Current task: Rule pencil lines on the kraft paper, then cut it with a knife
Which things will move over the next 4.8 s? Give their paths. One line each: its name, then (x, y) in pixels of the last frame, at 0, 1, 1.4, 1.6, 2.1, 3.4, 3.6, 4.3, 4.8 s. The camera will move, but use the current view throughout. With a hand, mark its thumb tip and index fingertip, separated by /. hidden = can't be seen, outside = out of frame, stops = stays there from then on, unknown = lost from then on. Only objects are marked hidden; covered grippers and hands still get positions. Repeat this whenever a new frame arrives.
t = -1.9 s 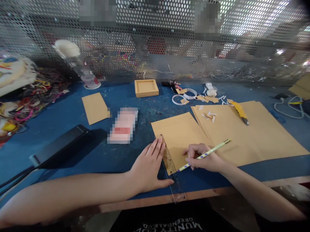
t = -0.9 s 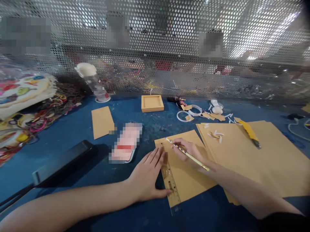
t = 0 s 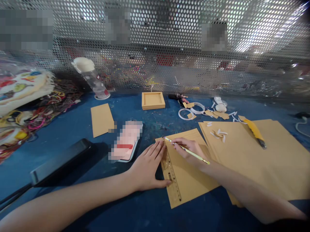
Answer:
yellow-green pencil with purple dots: (187, 151) (186, 152) (186, 152) (186, 152) (186, 152) (215, 229) outside (239, 225) (224, 196)
clear plastic ruler: (170, 171) (170, 171) (170, 170) hidden hidden (170, 169) (169, 168) (169, 170) (172, 189)
right hand: (175, 145)/(171, 143) (175, 146)/(170, 145) (175, 146)/(170, 145) (175, 146)/(169, 144) (174, 146)/(169, 143) (202, 208)/(190, 206) (210, 226)/(195, 224) (219, 205)/(208, 192) (189, 178)/(195, 181)

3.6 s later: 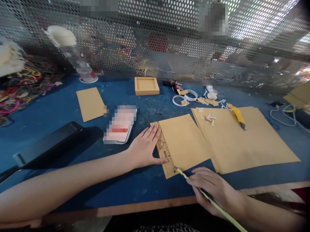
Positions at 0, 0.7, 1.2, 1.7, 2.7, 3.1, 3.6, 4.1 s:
yellow-green pencil with purple dots: (207, 197) (222, 181) (211, 165) (209, 160) (207, 160) (206, 160) (207, 159) (210, 158)
clear plastic ruler: (165, 148) (165, 149) (168, 165) (170, 172) stops
left hand: (169, 161)/(160, 129) (168, 163)/(161, 130) (174, 181)/(163, 144) (176, 190)/(166, 150) (175, 189)/(167, 150) stops
right hand: (199, 187)/(187, 185) (207, 171)/(199, 161) (183, 153)/(188, 156) (183, 156)/(191, 161) (181, 157)/(190, 162) (182, 157)/(190, 162) (183, 159)/(192, 164) (188, 155)/(197, 161)

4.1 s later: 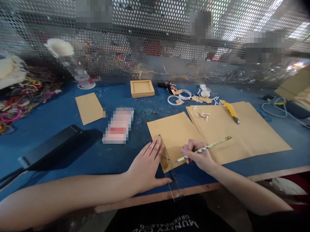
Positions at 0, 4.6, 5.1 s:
yellow-green pencil with purple dots: (203, 150) (173, 121) (190, 111)
clear plastic ruler: (169, 166) (159, 161) (159, 161)
right hand: (183, 149)/(192, 154) (163, 112)/(165, 112) (177, 106)/(185, 109)

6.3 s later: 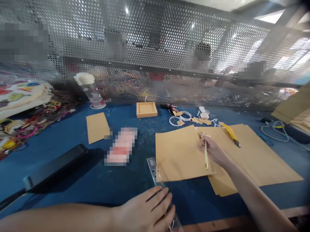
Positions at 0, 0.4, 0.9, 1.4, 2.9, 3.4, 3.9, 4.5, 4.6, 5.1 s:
yellow-green pencil with purple dots: (206, 153) (210, 185) (195, 141) (179, 135) hidden (227, 190) (181, 161) (182, 156) stops
clear plastic ruler: (162, 193) (163, 201) (162, 192) (162, 189) (169, 156) (169, 156) (168, 154) (170, 148) stops
kraft paper sheet with pencil lines: (182, 154) (178, 149) (174, 150) (174, 150) (173, 168) (177, 170) (183, 173) stops
left hand: (169, 224)/(175, 209) (166, 227)/(172, 212) (162, 201)/(169, 194) (159, 200)/(165, 191) unknown
right hand: (199, 147)/(204, 146) (199, 169)/(207, 173) (191, 134)/(197, 137) (179, 127)/(181, 128) unknown

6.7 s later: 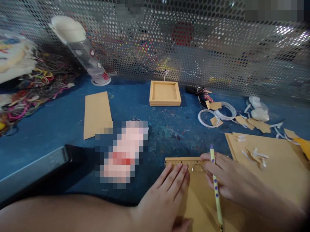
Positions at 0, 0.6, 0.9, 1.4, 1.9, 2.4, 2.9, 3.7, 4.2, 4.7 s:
yellow-green pencil with purple dots: (216, 187) (221, 156) (209, 157) (208, 150) (207, 150) (209, 151) (208, 146) (209, 145) (210, 142) (210, 142)
right hand: (215, 175)/(205, 174) (176, 146)/(178, 157) (170, 153)/(178, 152) (173, 154)/(183, 157) (174, 154)/(182, 157) (172, 149)/(179, 150) (175, 153)/(184, 156) (176, 153)/(185, 155) (180, 152)/(189, 154) (179, 151)/(189, 154)

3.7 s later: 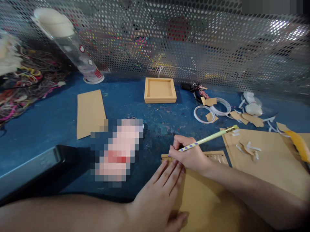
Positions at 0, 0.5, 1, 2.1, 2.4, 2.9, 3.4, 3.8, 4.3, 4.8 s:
yellow-green pencil with purple dots: (203, 140) (204, 138) (204, 137) (205, 134) (205, 134) (202, 128) stops
clear plastic ruler: (194, 161) (194, 161) (194, 161) (194, 161) (194, 162) (194, 163) (194, 187) (195, 196) stops
right hand: (172, 150)/(180, 151) (175, 148)/(185, 150) (175, 148)/(184, 150) (176, 144)/(186, 148) (176, 144)/(186, 149) (178, 133)/(188, 137) stops

